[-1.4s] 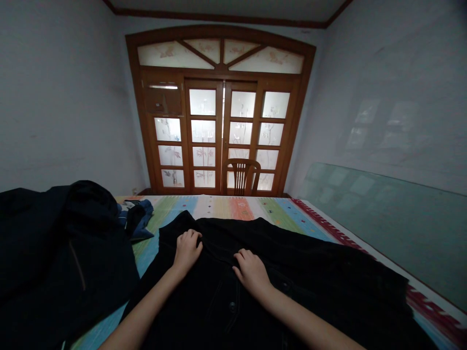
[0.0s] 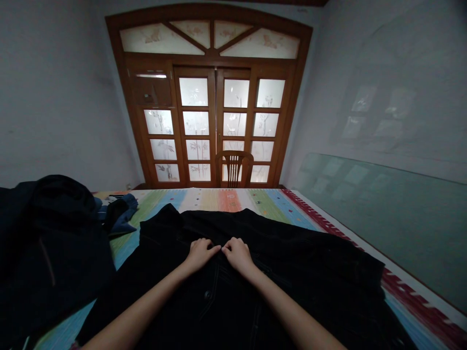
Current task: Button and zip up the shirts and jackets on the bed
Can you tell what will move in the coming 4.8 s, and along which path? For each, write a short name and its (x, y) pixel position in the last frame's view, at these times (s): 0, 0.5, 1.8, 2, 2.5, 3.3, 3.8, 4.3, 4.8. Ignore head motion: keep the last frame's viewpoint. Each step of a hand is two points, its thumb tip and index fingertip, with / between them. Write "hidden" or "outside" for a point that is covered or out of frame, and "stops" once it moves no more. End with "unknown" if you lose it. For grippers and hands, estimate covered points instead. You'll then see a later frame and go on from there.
black button-up jacket with light stitching: (232, 264) (231, 265) (230, 272) (231, 273) (231, 272) (232, 275) (231, 275) (232, 276) (230, 272)
left hand: (219, 245)/(213, 250) (217, 246)/(214, 251) (254, 274)/(255, 273) (255, 274)/(252, 277) (254, 280)/(254, 282) (256, 269)/(258, 268) (256, 269)/(257, 269) (259, 266)/(258, 266) (261, 257)/(261, 256)
right hand: (224, 247)/(223, 253) (222, 247)/(222, 250) (276, 282)/(269, 278) (275, 284)/(269, 284) (275, 285)/(271, 289) (263, 273)/(261, 274) (264, 274)/(261, 271) (263, 271)/(261, 269) (268, 265)/(267, 261)

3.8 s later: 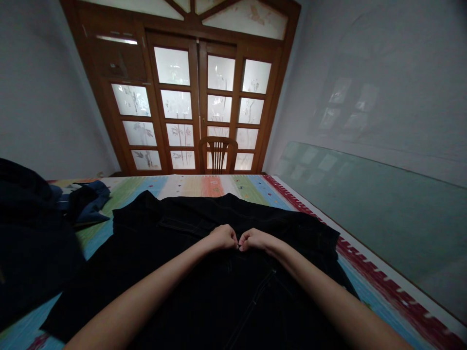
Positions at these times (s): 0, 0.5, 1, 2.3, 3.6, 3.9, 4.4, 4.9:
black button-up jacket with light stitching: (212, 255) (212, 256) (211, 252) (219, 258) stops
left hand: (235, 248)/(236, 247) (238, 245)/(237, 245) (240, 236)/(240, 235) (278, 273)/(285, 266) (280, 262)/(279, 263) (281, 272)/(279, 268) (280, 269)/(281, 266) (279, 268)/(278, 267)
right hand: (242, 250)/(240, 248) (242, 249)/(239, 247) (246, 243)/(245, 239) (293, 273)/(289, 273) (289, 264)/(288, 267) (292, 271)/(287, 273) stops

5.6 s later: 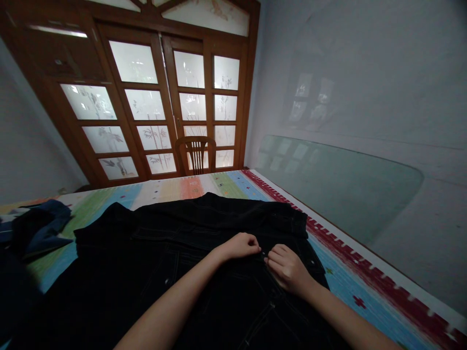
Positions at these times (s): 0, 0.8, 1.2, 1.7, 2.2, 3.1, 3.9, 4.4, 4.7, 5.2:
left hand: (260, 250)/(259, 253) (263, 260)/(262, 255) (260, 254)/(262, 254) (258, 256)/(259, 252) (260, 256)/(258, 252) (263, 248)/(256, 243) (254, 238)/(255, 237) (271, 249)/(272, 245) (296, 262)/(292, 255) (304, 259)/(300, 259)
right hand: (268, 262)/(269, 271) (269, 263)/(269, 271) (268, 257)/(266, 262) (265, 255)/(261, 256) (267, 253)/(261, 253) (266, 245)/(260, 248) (263, 238)/(258, 237) (310, 258)/(305, 254) (310, 261)/(306, 263) (313, 262)/(312, 267)

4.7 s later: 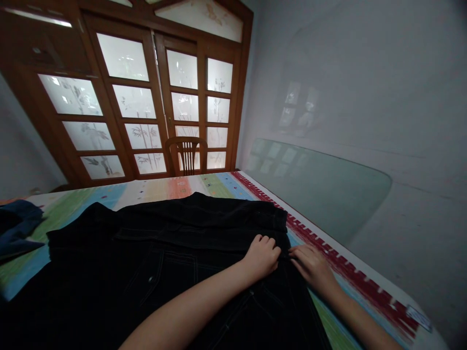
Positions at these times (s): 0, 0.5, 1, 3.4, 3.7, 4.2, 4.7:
black button-up jacket with light stitching: (184, 260) (184, 259) (185, 259) (163, 271) (162, 270) (156, 269) (157, 269)
left hand: (278, 261)/(275, 253) (285, 258)/(282, 257) (281, 248)/(279, 246) unknown
right hand: (291, 259)/(288, 261) (293, 260)/(293, 265) (289, 248)/(290, 247) (275, 310)/(266, 314) (280, 299)/(274, 297) (275, 283)/(276, 288) (261, 296)/(265, 298)

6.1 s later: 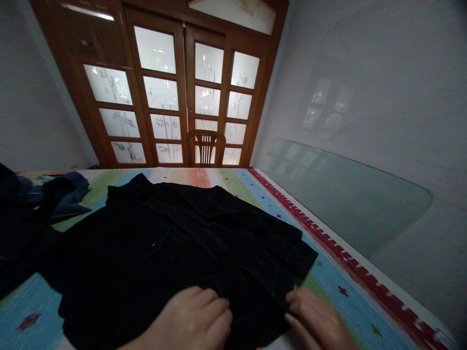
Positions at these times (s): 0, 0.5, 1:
black button-up jacket with light stitching: (186, 249) (187, 248) (190, 240)
right hand: (292, 313)/(286, 316) (271, 226)/(268, 223) (237, 201)/(241, 194)

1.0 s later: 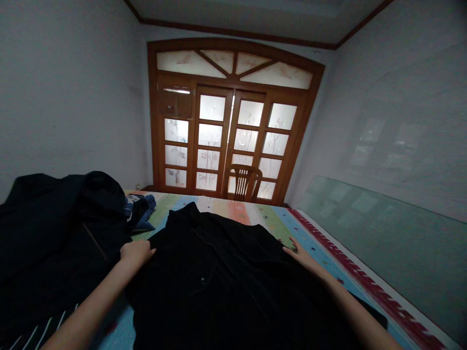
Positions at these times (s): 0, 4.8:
black button-up jacket with light stitching: (233, 282) (67, 229)
left hand: (154, 249)/(148, 254) (101, 184)/(82, 189)

